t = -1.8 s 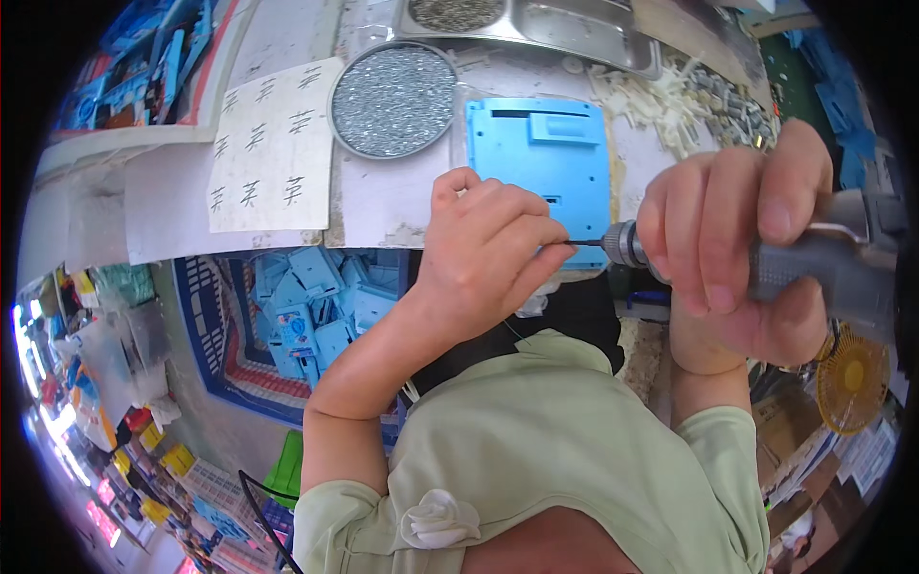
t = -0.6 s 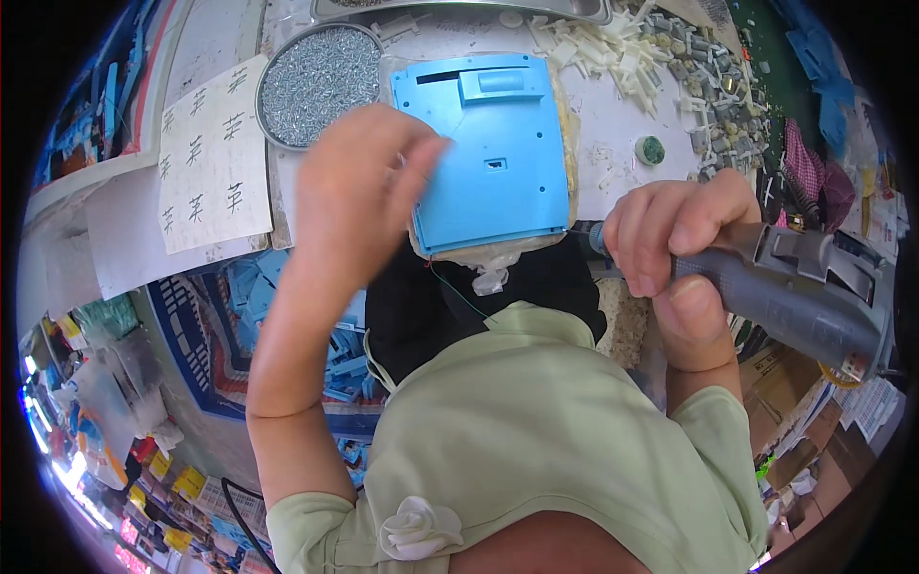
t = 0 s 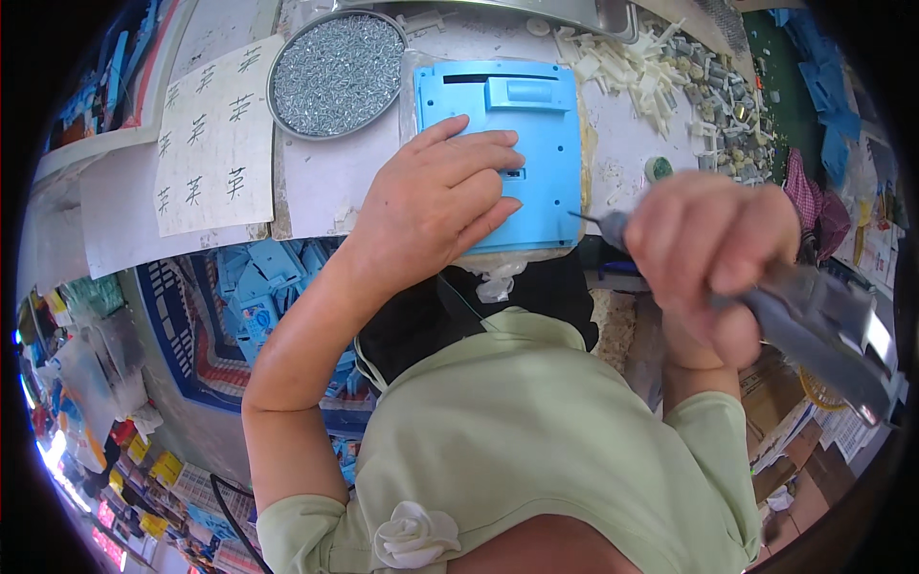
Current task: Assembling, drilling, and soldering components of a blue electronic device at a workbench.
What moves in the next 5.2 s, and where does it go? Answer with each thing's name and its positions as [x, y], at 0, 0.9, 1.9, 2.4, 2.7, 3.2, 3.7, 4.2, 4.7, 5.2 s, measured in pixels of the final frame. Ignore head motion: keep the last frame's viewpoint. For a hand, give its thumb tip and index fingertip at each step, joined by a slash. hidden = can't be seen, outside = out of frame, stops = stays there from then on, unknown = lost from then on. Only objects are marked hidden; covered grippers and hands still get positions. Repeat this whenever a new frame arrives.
grey electric screwdriver: [775, 298] [766, 123] [766, 102] outside outside outside outside [584, 68] [502, 257] [513, 309]
left hand: [505, 201]/[474, 200] [502, 221]/[478, 213] [483, 180]/[488, 165] [444, 158]/[432, 141] [344, 97]/[335, 88] [349, 78]/[336, 89] [389, 127]/[378, 121] [422, 172]/[412, 166] [398, 207]/[375, 216] [435, 227]/[427, 221]
right hand: [670, 321]/[701, 267] [708, 138]/[717, 112] [830, 265]/[775, 42] [667, 61]/outside outside outside [387, 17]/[422, 1] [544, 147]/[465, 35] [355, 273]/[424, 202] [447, 394]/[460, 205]

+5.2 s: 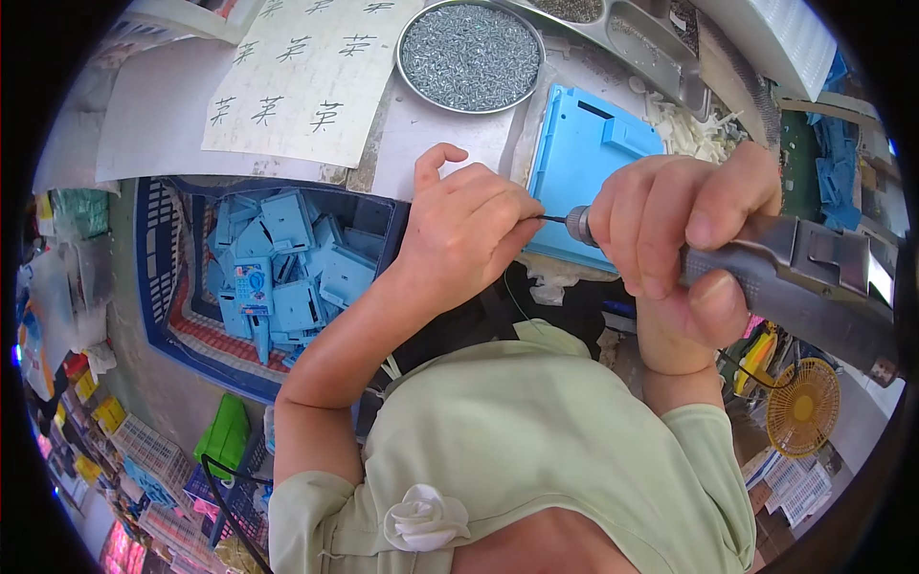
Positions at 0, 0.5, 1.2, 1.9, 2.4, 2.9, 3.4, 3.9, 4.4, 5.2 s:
grey electric screwdriver: [754, 270] [685, 351] [801, 233] [821, 283] [826, 188] [840, 151] hidden hidden hidden hidden
closed blue plastic casing: [586, 175] [586, 175] [600, 182] [527, 133] hidden hidden hidden hidden hidden hidden
open blue casing with circuit board: hidden hidden hidden hidden hidden hidden [595, 125] [584, 178] [581, 185] [585, 176]
left hand: [526, 223]/[530, 214] [459, 184]/[486, 120] [591, 212]/[610, 192] [462, 97]/[452, 54] [261, 203]/[232, 182] outside [525, 210]/[557, 188] [518, 250]/[536, 239] [531, 267]/[548, 252] [500, 309]/[498, 298]
right hand: [724, 310]/[714, 212] [540, 329]/[586, 284] [763, 199]/[760, 184] [853, 310]/[854, 274] [816, 165]/[810, 136] [806, 187]/[837, 171] [680, 113]/[596, 91] [631, 195]/[641, 185] [631, 206]/[639, 190] [515, 270]/[523, 244]

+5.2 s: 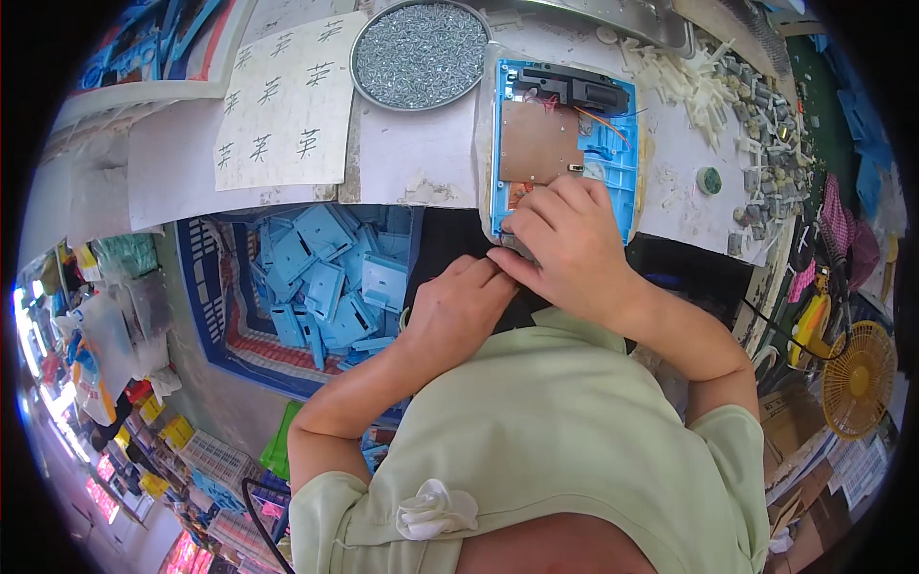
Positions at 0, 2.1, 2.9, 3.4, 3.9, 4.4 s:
small round speaker: [515, 245] [600, 206] stops
white plastic latch: hidden hidden [740, 124] [692, 211] [696, 254] [706, 251]
small metal spring: hidden hidden hidden [642, 200] [667, 263] [677, 254]
left hand: [511, 294]/[507, 284] [506, 245]/[510, 229] outside [626, 197]/[638, 193] [620, 186]/[625, 169] [604, 189]/[610, 177]
right hand: [514, 253]/[513, 226] [608, 219]/[613, 203] [740, 145]/[739, 124] [683, 226]/[705, 191] [694, 266]/[681, 232] [708, 265]/[695, 231]

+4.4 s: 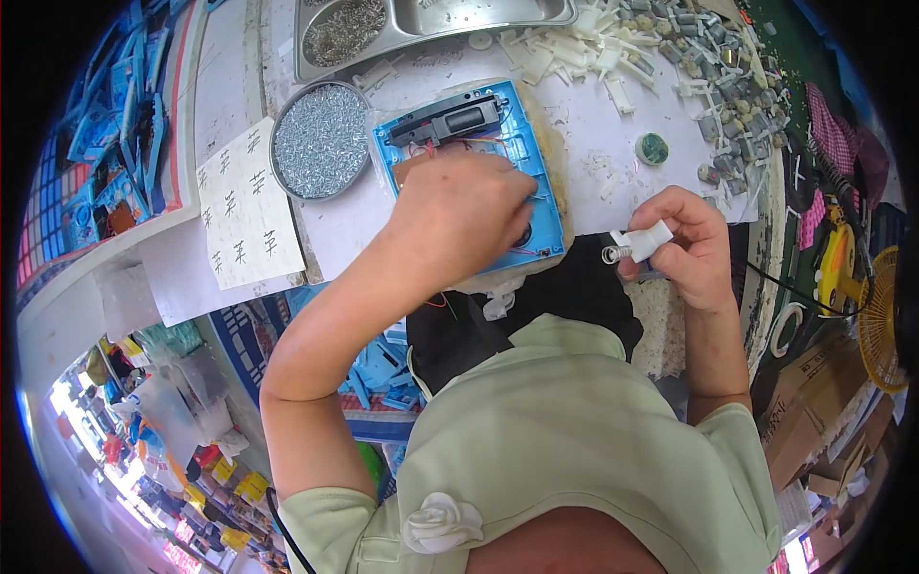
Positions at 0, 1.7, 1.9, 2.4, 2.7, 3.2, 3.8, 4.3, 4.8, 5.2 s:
white plastic latch: [645, 241] [521, 193] stops
small grey plastic latch: hidden hidden hidden hidden [647, 149] [772, 185] [748, 193] [668, 144] [636, 172] [543, 211]
left hand: [521, 207]/[524, 192] [479, 178]/[473, 171] [480, 187]/[472, 171] [509, 173]/[500, 145] [635, 159]/[628, 145] [770, 130]/[752, 129] outside [735, 73]/[729, 61] [544, 239]/[541, 205] [532, 245]/[512, 195]
right hand: [651, 257]/[631, 220] [579, 183]/[570, 161] [691, 108]/[686, 86] [683, 65]/[683, 43] [648, 169]/[653, 135] [792, 217]/[782, 194] [757, 216]/[738, 150] [673, 164]/[661, 127] [632, 204]/[615, 145] [548, 239]/[522, 183]

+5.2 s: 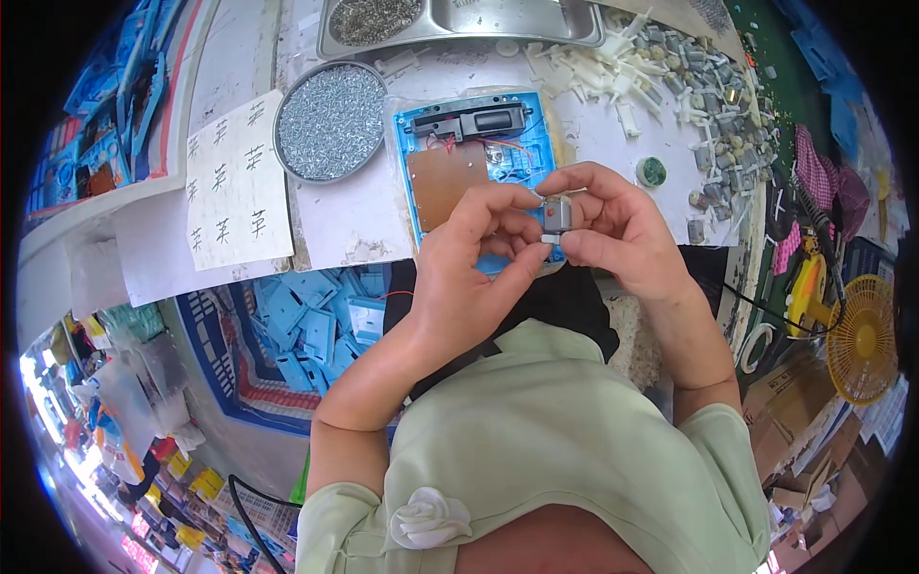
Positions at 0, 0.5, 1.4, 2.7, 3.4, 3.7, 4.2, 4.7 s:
small grey plastic latch: [556, 217] [561, 243] [564, 232] [617, 144] [605, 142] [543, 159] [535, 154] [549, 147]
left hand: [540, 249]/[528, 198] [527, 248]/[525, 232] [503, 225]/[501, 201] [509, 226]/[524, 209] [499, 169]/[517, 152] [444, 189]/[450, 175] [373, 233]/[367, 215] [415, 417]/[409, 421]
right hand: [559, 244]/[537, 188] [563, 261]/[564, 228] [575, 244]/[579, 227] [615, 162]/[625, 127] [604, 159]/[610, 123] [557, 174]/[557, 140] [551, 172]/[543, 139] [557, 165]/[551, 130]

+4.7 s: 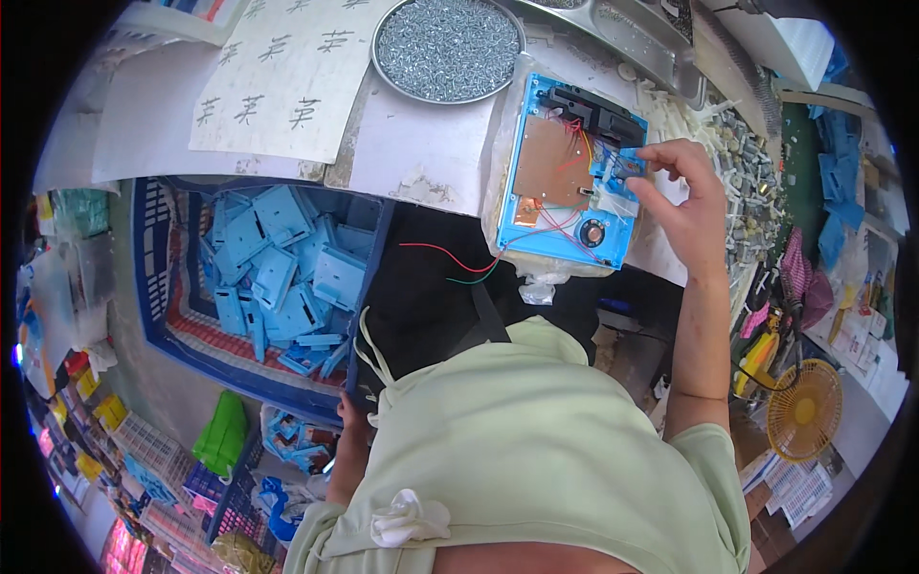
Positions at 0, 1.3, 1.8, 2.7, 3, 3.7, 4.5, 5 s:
black cable: hidden hidden [304, 387] [187, 449] stops
left hand: [345, 391]/[337, 393] [385, 411]/[386, 413] [344, 398]/[346, 398] [378, 278]/[365, 284] [391, 273]/[385, 255] [558, 168]/[581, 152] [575, 173]/[597, 165] [584, 169]/[602, 166]
right hand: [633, 186]/[641, 156] [474, 363]/[470, 347] [575, 382]/[574, 371] [592, 385]/[594, 376] [614, 339]/[614, 324] [625, 190]/[640, 158] [628, 163]/[622, 159] [633, 159]/[633, 152]

